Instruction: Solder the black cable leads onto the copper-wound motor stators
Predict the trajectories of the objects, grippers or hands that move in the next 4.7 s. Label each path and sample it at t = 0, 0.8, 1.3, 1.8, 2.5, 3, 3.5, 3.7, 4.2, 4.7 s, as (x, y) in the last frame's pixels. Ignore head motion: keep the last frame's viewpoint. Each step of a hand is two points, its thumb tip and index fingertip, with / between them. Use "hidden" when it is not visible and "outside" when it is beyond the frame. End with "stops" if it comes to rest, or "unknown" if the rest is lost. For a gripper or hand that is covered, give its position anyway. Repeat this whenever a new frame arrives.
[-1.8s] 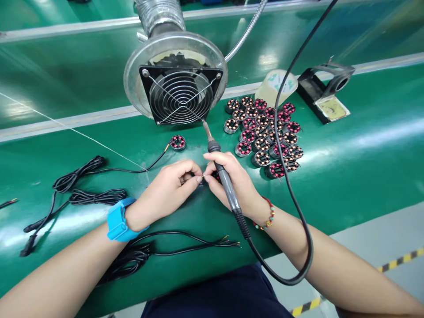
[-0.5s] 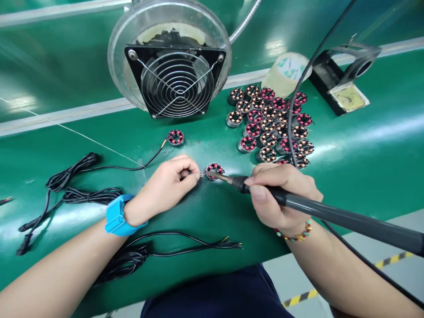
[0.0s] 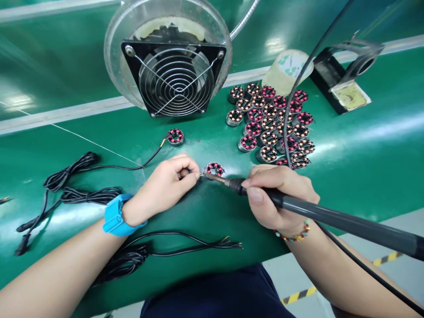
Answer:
soldering iron: (295, 205) (246, 183) (226, 180) (227, 183) (221, 182) (245, 180) (298, 201) (296, 201) (291, 197) (232, 185)
right hand: (247, 186)/(244, 194) (220, 170)/(211, 154) (212, 172)/(200, 157) (209, 175)/(202, 159) (211, 176)/(196, 163) (222, 167)/(215, 146) (249, 183)/(244, 190) (246, 185)/(244, 192) (250, 183)/(242, 181) (213, 175)/(201, 160)

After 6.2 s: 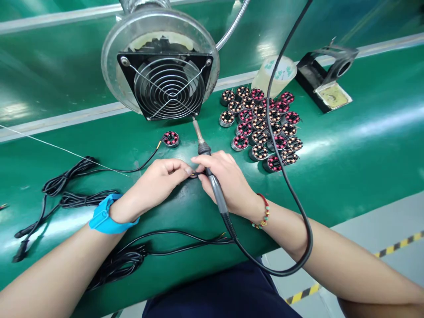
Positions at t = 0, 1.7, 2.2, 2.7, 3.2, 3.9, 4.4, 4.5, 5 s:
soldering iron: (213, 180) (244, 156) (242, 166) (240, 177) (238, 191) (250, 190) (254, 183) (262, 183) (285, 214)
copper-wound motor stator: (197, 173) (126, 47) (97, 41) outside stops
copper-wound motor stator: (171, 139) (122, 38) (81, 24) outside stops
bundled black cable: (85, 200) (104, 131) (92, 135) outside stops
bundled black cable: (69, 176) hidden (92, 127) outside stops
bundled black cable: (122, 257) (122, 257) (122, 257) (122, 257) (122, 257) (120, 256) (123, 259) (76, 256) (80, 257)
bundled black cable: (118, 269) (118, 269) (118, 269) (118, 269) (118, 269) (119, 269) (124, 271) (120, 272) (100, 279)
left hand: (194, 170)/(191, 181) (120, 68)/(99, 49) (81, 141)/(77, 129) (81, 146)/(90, 161) (204, 185)/(201, 203) (104, 257)/(119, 248) (129, 242)/(141, 226) (162, 243)/(170, 233) (188, 228)/(189, 224)
right hand: (203, 175)/(190, 162) (233, 152)/(223, 137) unknown

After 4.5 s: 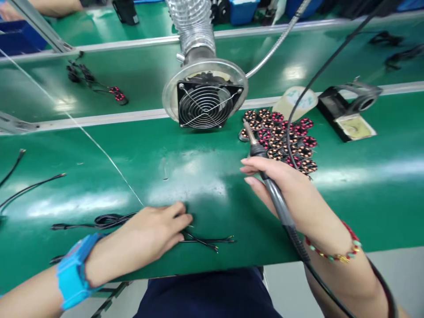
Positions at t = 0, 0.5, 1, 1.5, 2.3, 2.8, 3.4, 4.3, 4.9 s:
soldering iron: (273, 190) (291, 223) (248, 253) (254, 234) (267, 227) (249, 238) (266, 167) (231, 190) (233, 192)
bundled black cable: (114, 220) (119, 220) (122, 222) (117, 226) (116, 225) (117, 223) (112, 218) stops
copper-wound motor stator: (256, 156) (256, 156) (256, 156) (256, 156) (256, 156) (256, 156) (256, 156) (216, 183) (220, 183)
left hand: (177, 228)/(183, 223) (200, 222)/(200, 219) (198, 224)/(196, 231) (197, 221)/(187, 230) (196, 223)/(187, 232) (200, 226)/(192, 235) (197, 212)/(201, 217) (211, 179)/(204, 188) (217, 181)/(206, 189)
right hand: (252, 177)/(242, 162) (268, 205)/(258, 199) (244, 243)/(231, 241) (237, 224)/(235, 212) (231, 218)/(250, 195) (219, 226)/(234, 206) (263, 164)/(253, 155) (225, 189)/(213, 175) (217, 189)/(213, 175)

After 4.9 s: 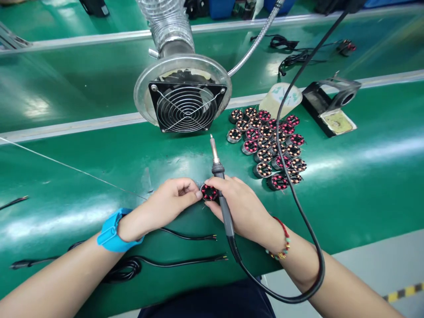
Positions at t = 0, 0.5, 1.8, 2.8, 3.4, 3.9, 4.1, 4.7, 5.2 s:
soldering iron: (223, 201) (228, 196) (230, 194) (243, 195) (238, 195) (240, 206) (237, 212) (279, 237) (277, 241)
copper-wound motor stator: (209, 192) (212, 188) (216, 186) stops
left hand: (205, 192)/(194, 201) (202, 197)/(201, 202) (200, 224)/(196, 219) (200, 201)/(190, 203) (205, 193)/(200, 198) (207, 204)/(201, 212) (206, 205)/(200, 213) (201, 189)/(200, 196) (197, 189)/(199, 193)
right hand: (207, 199)/(201, 184) (209, 195)/(209, 178) (227, 193)/(210, 176) (213, 194)/(220, 169) (208, 201)/(215, 170) (208, 207)/(217, 184) (209, 205)/(215, 190) (243, 213)/(244, 205) (238, 217)/(241, 211)

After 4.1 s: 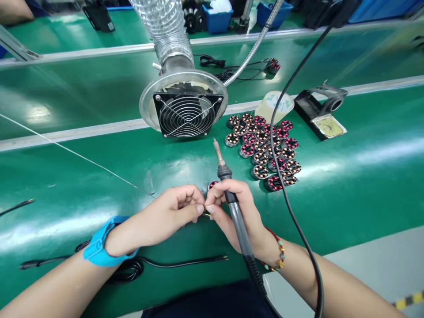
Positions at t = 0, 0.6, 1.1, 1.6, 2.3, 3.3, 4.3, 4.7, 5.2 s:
soldering iron: (235, 210) (272, 232) (272, 236) (270, 234) (231, 195) (226, 194) (258, 207) (278, 244) (282, 247)
bundled black cable: (85, 246) (95, 241) (98, 239) (99, 238) (97, 240) (96, 238) (97, 239) (101, 239) (105, 238)
left hand: (206, 205)/(201, 213) (201, 190)/(200, 197) (197, 191)/(199, 195) (197, 190)/(198, 194) (198, 189)/(199, 193) (198, 187)/(198, 190) (199, 192)/(201, 198) stops
right hand: (208, 205)/(213, 189) (241, 212)/(240, 204) (236, 216)/(238, 210) (235, 217)/(238, 209) (216, 188)/(205, 173) (212, 190)/(205, 173) (230, 189)/(221, 170) (245, 226)/(249, 218) (243, 226)/(249, 222)

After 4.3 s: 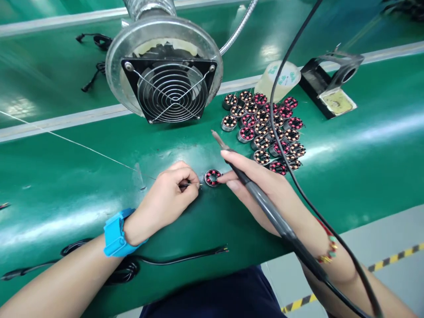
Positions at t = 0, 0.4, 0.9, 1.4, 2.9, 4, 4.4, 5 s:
soldering iron: (262, 200) (285, 240) (291, 245) (289, 244) (223, 190) (229, 187) (224, 189) (274, 226)
bundled black cable: (78, 246) (90, 242) (103, 238) (106, 236) (92, 242) (77, 246) (83, 243) (86, 241)
right hand: (228, 180)/(217, 158) (246, 219)/(251, 212) (244, 221)/(251, 217) (243, 219)/(249, 216) (211, 183)/(199, 169) (215, 183)/(201, 166) (209, 180)/(198, 169) (238, 207)/(237, 189)

